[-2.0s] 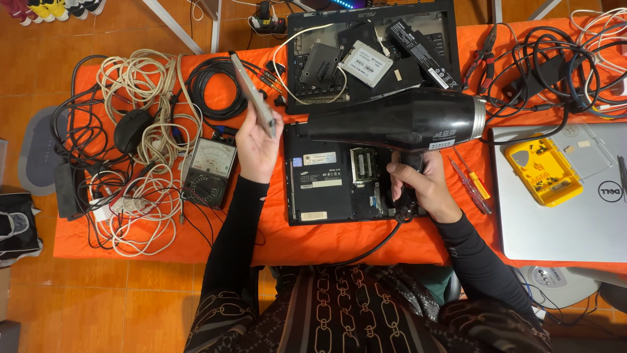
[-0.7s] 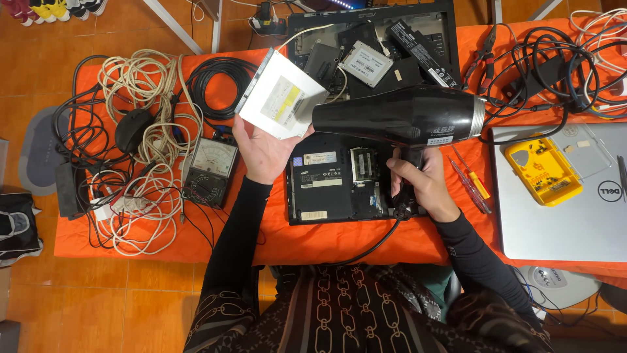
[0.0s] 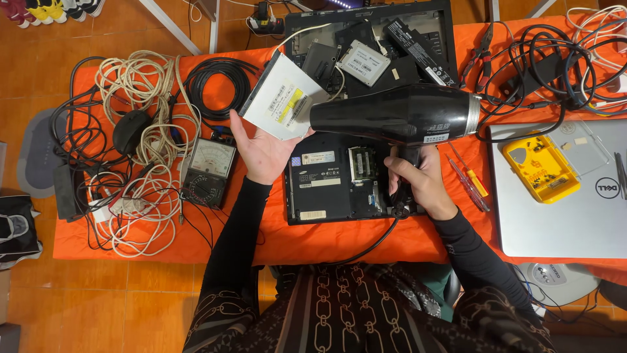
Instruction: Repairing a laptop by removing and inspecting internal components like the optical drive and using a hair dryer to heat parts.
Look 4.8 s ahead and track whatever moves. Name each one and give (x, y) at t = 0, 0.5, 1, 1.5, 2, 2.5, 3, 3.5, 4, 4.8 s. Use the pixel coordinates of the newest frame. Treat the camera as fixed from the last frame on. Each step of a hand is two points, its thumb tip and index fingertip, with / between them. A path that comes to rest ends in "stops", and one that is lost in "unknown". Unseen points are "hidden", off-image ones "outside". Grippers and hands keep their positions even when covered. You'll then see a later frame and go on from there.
silver optical drive: (283, 98) (284, 96) (286, 98) (289, 103) (290, 108) (300, 112) (302, 115) (296, 113) (296, 113) (301, 116)
black hair dryer: (400, 115) (400, 114) (399, 116) (399, 120) (405, 123) (422, 106) (414, 109) stops
left hand: (227, 117)/(279, 92) (225, 115)/(281, 91) (228, 114)/(283, 91) (235, 117)/(286, 96) (240, 120)/(292, 100) (256, 121)/(301, 104) (253, 123)/(304, 107) (238, 124)/(297, 103) (242, 125)/(300, 105) (256, 126)/(305, 111)
right hand: (390, 160)/(393, 169) (390, 159)/(389, 158) (389, 160)/(390, 165) (388, 166)/(389, 177) (392, 166)/(391, 168) (407, 151)/(405, 138) (399, 154)/(396, 141) (398, 158)/(394, 144) (394, 160)/(394, 149) (399, 158)/(397, 144)

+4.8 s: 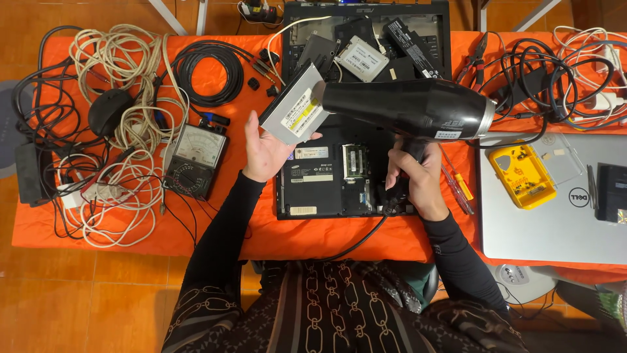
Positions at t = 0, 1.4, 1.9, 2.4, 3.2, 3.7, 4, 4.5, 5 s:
silver optical drive: (297, 105) (284, 98) (280, 92) (276, 89) (267, 88) (273, 89) (283, 91) (313, 118) (306, 118)
black hair dryer: (411, 109) (408, 107) (403, 110) (394, 112) (390, 116) (378, 125) (384, 126) (420, 110) (424, 103)
left hand: (250, 111)/(302, 100) (228, 109)/(285, 89) (217, 103)/(280, 81) (216, 97)/(279, 78) (219, 103)/(273, 79) (245, 107)/(283, 85) (269, 117)/(291, 94) (300, 150)/(304, 90) (281, 144)/(304, 97)
right hand: (395, 153)/(393, 139) (393, 151)/(393, 137) (389, 154)/(388, 140) (383, 157)/(382, 144) (380, 159)/(377, 151) (373, 167)/(373, 165) (375, 169)/(376, 170) (398, 156)/(397, 152) (402, 145)/(403, 131)

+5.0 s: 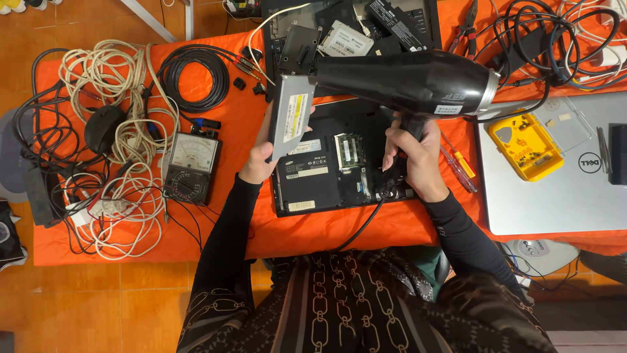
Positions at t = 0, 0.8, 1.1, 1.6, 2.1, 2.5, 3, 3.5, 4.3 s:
silver optical drive: (291, 114) (252, 92) (255, 90) (270, 91) (296, 112) (299, 120) (285, 108) (261, 93) (242, 87)
black hair dryer: (411, 83) (379, 98) (376, 104) (380, 115) (409, 94) (412, 92) (407, 86) (397, 88) (375, 100)
left hand: (266, 143)/(288, 92) (216, 116)/(251, 76) (236, 120)/(253, 79) (267, 131)/(260, 74) (287, 148)/(292, 90) (283, 151)/(299, 94) (248, 128)/(296, 98) (213, 109)/(265, 77) (196, 108)/(246, 68)
right hand: (393, 131)/(393, 116) (372, 144)/(370, 135) (372, 151)/(367, 141) (372, 162)/(368, 154) (389, 142)/(387, 129) (392, 139)/(390, 122) (389, 133)/(388, 120) (382, 135)/(382, 123) (369, 145)/(370, 145)

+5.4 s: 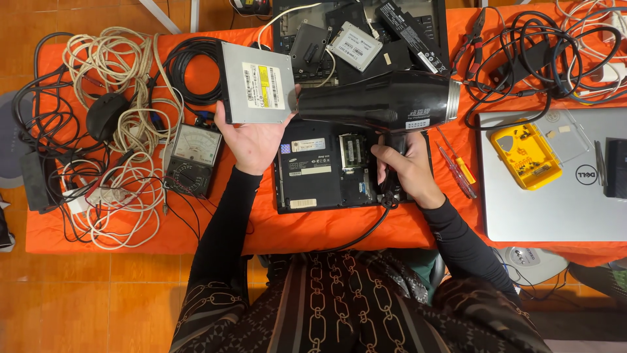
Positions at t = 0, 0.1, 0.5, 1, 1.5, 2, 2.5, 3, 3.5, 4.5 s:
silver optical drive: (256, 84) (256, 85) (261, 86) (263, 85) (267, 84) (270, 85) (275, 83) (293, 99) (296, 104) (281, 92)
black hair dryer: (384, 101) (383, 101) (383, 102) (384, 102) (385, 104) (386, 106) (384, 114) (398, 106) (412, 94) (405, 96)
left hand: (215, 103)/(258, 68) (216, 104)/(258, 68) (234, 108)/(267, 75) (243, 109)/(264, 74) (251, 108)/(269, 76) (257, 106)/(274, 76) (272, 116)/(271, 72) (293, 132)/(282, 77) (295, 140)/(296, 82) (258, 113)/(291, 89)
right hand: (377, 148)/(377, 136) (377, 149)/(377, 137) (376, 148)/(377, 145) (377, 149)/(377, 146) (376, 149)/(377, 152) (377, 152)/(375, 148) (375, 160)/(372, 152) (386, 154)/(381, 139) (395, 142)/(394, 127) (388, 142)/(383, 132)

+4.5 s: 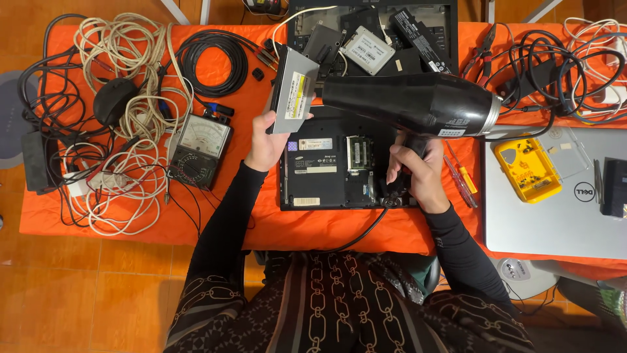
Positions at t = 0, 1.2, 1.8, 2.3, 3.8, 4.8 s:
silver optical drive: (293, 91) (295, 94) (281, 91) (283, 100) (258, 87) (255, 87)
black hair dryer: (416, 104) (418, 103) (420, 102) (427, 98) (395, 112) (396, 106)
left hand: (270, 110)/(303, 89) (290, 132)/(289, 76) (233, 106)/(282, 73) (228, 117)/(290, 79) (235, 95)/(242, 56) (205, 91)/(257, 57)
right hand: (397, 148)/(393, 138) (398, 147)/(395, 133) (398, 146)/(396, 133) (404, 144)/(403, 131) (378, 156)/(378, 158) (380, 151)/(378, 140)

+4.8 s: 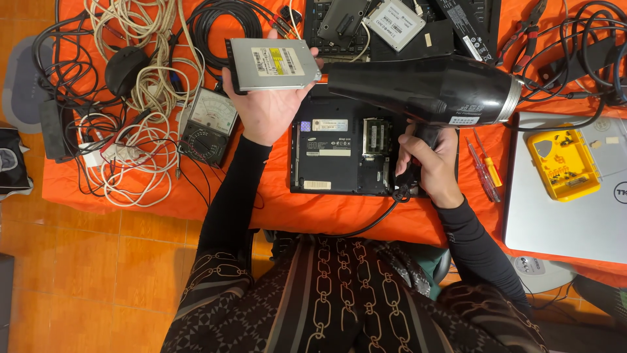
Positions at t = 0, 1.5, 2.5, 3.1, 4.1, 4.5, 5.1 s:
silver optical drive: (273, 64) (281, 70) (296, 79) (296, 78) (301, 80) (306, 85) (311, 88)
black hair dryer: (427, 90) (431, 90) (445, 82) stops
left hand: (220, 67)/(276, 30) (226, 78)/(299, 50) (247, 89)/(307, 67) (249, 89)/(309, 66) (257, 89)/(312, 68) (265, 94)/(321, 73) (275, 96)/(327, 78)
right hand: (405, 139)/(404, 127) (408, 139)/(408, 121) (420, 132)/(420, 116) stops

